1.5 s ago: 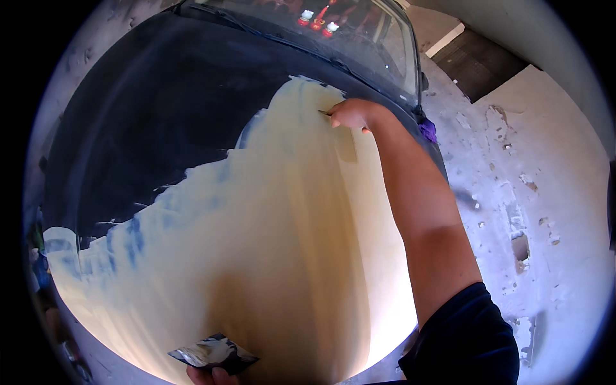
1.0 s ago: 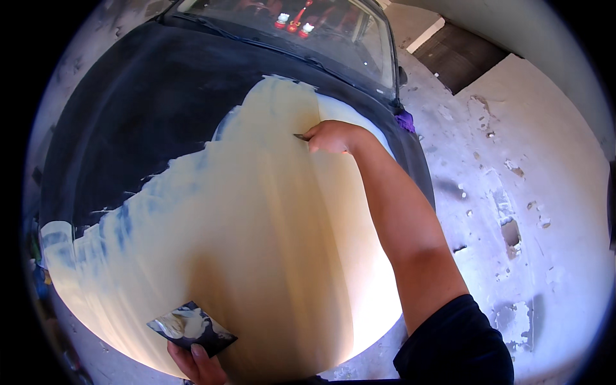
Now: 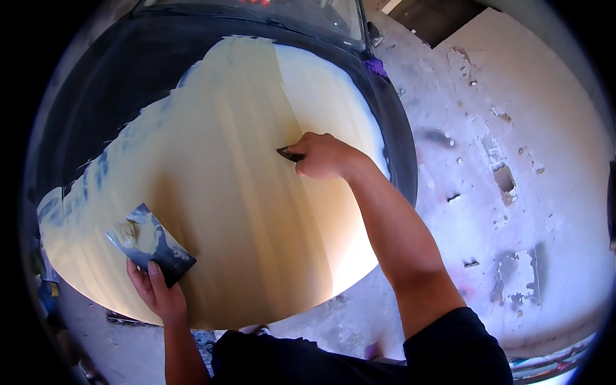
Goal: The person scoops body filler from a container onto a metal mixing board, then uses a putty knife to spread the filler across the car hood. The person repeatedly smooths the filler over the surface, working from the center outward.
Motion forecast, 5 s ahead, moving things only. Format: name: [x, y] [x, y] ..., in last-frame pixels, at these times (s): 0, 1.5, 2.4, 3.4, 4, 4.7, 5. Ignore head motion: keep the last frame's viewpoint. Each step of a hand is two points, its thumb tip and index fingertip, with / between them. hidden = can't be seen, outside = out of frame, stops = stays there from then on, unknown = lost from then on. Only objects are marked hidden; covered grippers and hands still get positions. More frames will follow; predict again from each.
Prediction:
metal mixing board with filler: [151, 244] [147, 230] [297, 308] [237, 275] [235, 275] [251, 285] [298, 313]
dark flat putty spreader: [292, 154] [334, 297] [340, 333] [337, 296] [345, 298] [338, 311] [335, 335]
left hand: [146, 266]/[132, 247] [141, 247]/[131, 230] [292, 325]/[283, 298] [232, 288]/[222, 263] [232, 293]/[219, 264] [247, 304]/[236, 273] [294, 332]/[288, 301]
right hand: [306, 169]/[295, 157] [334, 316]/[333, 295] [331, 350]/[336, 330] [333, 317]/[332, 298] [339, 316]/[339, 298] [332, 330]/[333, 311] [325, 357]/[332, 339]

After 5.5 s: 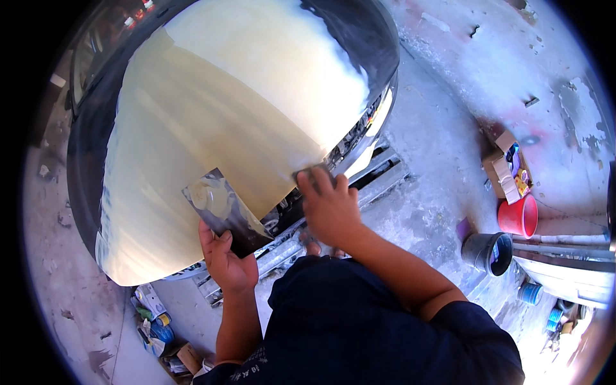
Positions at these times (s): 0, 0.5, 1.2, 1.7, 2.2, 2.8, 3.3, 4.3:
metal mixing board with filler: [227, 212] [226, 214] [235, 211] [254, 201] [168, 203] [153, 223] [149, 221] [142, 215]
dark flat putty spreader: [314, 179] [326, 169] [343, 159] [304, 222] [304, 68] [196, 3] [164, 27] [175, 77]
left hand: [225, 237]/[210, 203] [226, 240]/[210, 206] [236, 236]/[220, 205] [254, 225]/[236, 194] [174, 223]/[156, 206] [157, 237]/[143, 231] [162, 238]/[154, 238] [147, 229]/[136, 222]
right hand: [312, 204]/[305, 177] [326, 192]/[319, 165] [342, 184]/[340, 155] [315, 247]/[295, 214] [310, 87]/[304, 61] [194, 7]/[197, 5] [166, 28]/[170, 27] [181, 77]/[181, 76]

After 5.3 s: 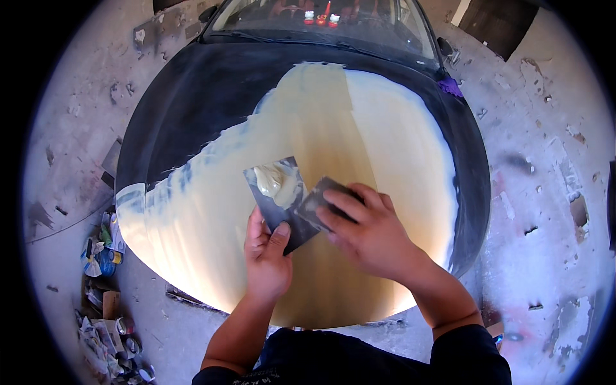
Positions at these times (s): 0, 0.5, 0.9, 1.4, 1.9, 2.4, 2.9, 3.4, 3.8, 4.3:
metal mixing board with filler: [283, 203] [304, 209] [251, 219] [241, 257] [245, 258] [248, 259] [243, 263] [242, 253] [243, 242] [241, 236]
dark flat putty spreader: [325, 204] [330, 205] [394, 135] [378, 74] [356, 67] [352, 68] [352, 82] [356, 106] [365, 135] [380, 180]
left hand: [284, 227]/[267, 196] [308, 238]/[293, 200] [255, 243]/[235, 216] [244, 277]/[221, 256] [248, 277]/[251, 274] [247, 272]/[252, 266] [253, 277]/[243, 259] [242, 271]/[226, 249] [243, 264]/[227, 244] [242, 258]/[225, 240]
right hand: [341, 235]/[328, 213] [343, 242]/[335, 216] [397, 148]/[392, 128] [375, 80]/[374, 77] [351, 69]/[353, 70] [346, 68]/[351, 71] [352, 85]/[352, 86] [361, 111]/[360, 111] [373, 141]/[368, 140] [390, 192]/[386, 185]

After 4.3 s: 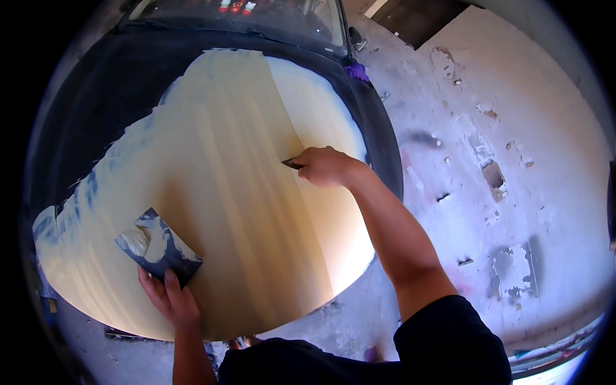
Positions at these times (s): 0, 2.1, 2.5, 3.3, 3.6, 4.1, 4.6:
metal mixing board with filler: [159, 248] [216, 266] [262, 277] [143, 285] [151, 303] [148, 292] [135, 265]
dark flat putty spreader: [295, 164] [352, 309] [317, 299] [287, 58] [271, 54] [250, 55] [256, 101]
left hand: [166, 273]/[142, 256] [212, 287]/[199, 262] [260, 307]/[244, 267] [150, 307]/[125, 287] [160, 312]/[141, 306] [156, 316]/[148, 304] [144, 289]/[118, 266]
right hand: [307, 174]/[300, 168] [347, 329]/[349, 307] [312, 327]/[308, 309] [288, 63]/[289, 62] [268, 54]/[272, 57] [248, 60]/[253, 60] [263, 109]/[257, 106]

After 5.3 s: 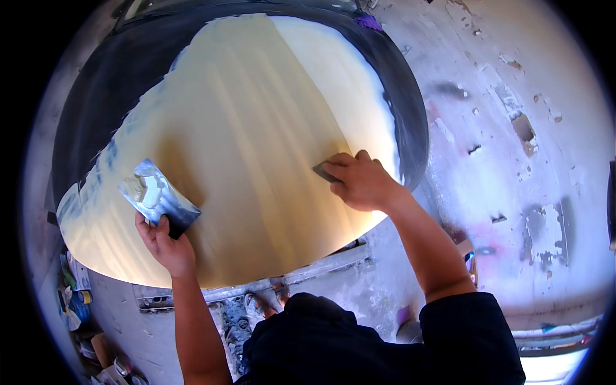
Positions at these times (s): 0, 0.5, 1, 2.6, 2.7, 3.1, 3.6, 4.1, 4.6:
metal mixing board with filler: [159, 198] [158, 196] [247, 234] [278, 266] [281, 267] [269, 237] [194, 199] [185, 218] [190, 234]
dark flat putty spreader: [329, 171] [356, 238] [340, 276] [329, 246] [328, 237] [321, 213] [382, 122] [314, 18] [277, 17]
left hand: [161, 220]/[144, 201] [162, 216]/[156, 204] [238, 254]/[224, 225] [258, 272]/[261, 248] [259, 273]/[263, 249] [262, 259]/[259, 226] [187, 215]/[179, 199] [182, 232]/[169, 224] [188, 244]/[172, 238]
right hand: [340, 185]/[331, 167] [355, 259]/[353, 237] [340, 299]/[335, 273] [357, 267]/[332, 263] [357, 260]/[329, 253] [341, 256]/[322, 230] [386, 147]/[376, 110] [321, 24]/[310, 19] [285, 19]/[280, 18]

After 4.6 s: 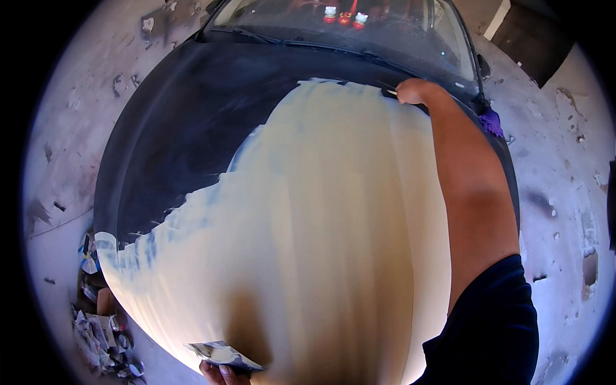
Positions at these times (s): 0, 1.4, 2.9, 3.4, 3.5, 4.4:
metal mixing board with filler: [224, 356] [221, 346] [224, 329] [223, 327] [223, 326] [221, 322]
dark flat putty spreader: [396, 92] [390, 129] [412, 353] [404, 384] outside outside
left hand: [220, 368]/[207, 350] [218, 361]/[206, 342] [217, 346]/[210, 327] [215, 343]/[209, 324] [215, 342]/[209, 324] [211, 337]/[205, 319]
right hand: [405, 101]/[398, 93] [405, 141]/[394, 133] [418, 372]/[412, 349] outside/[402, 382] outside/[400, 384] outside

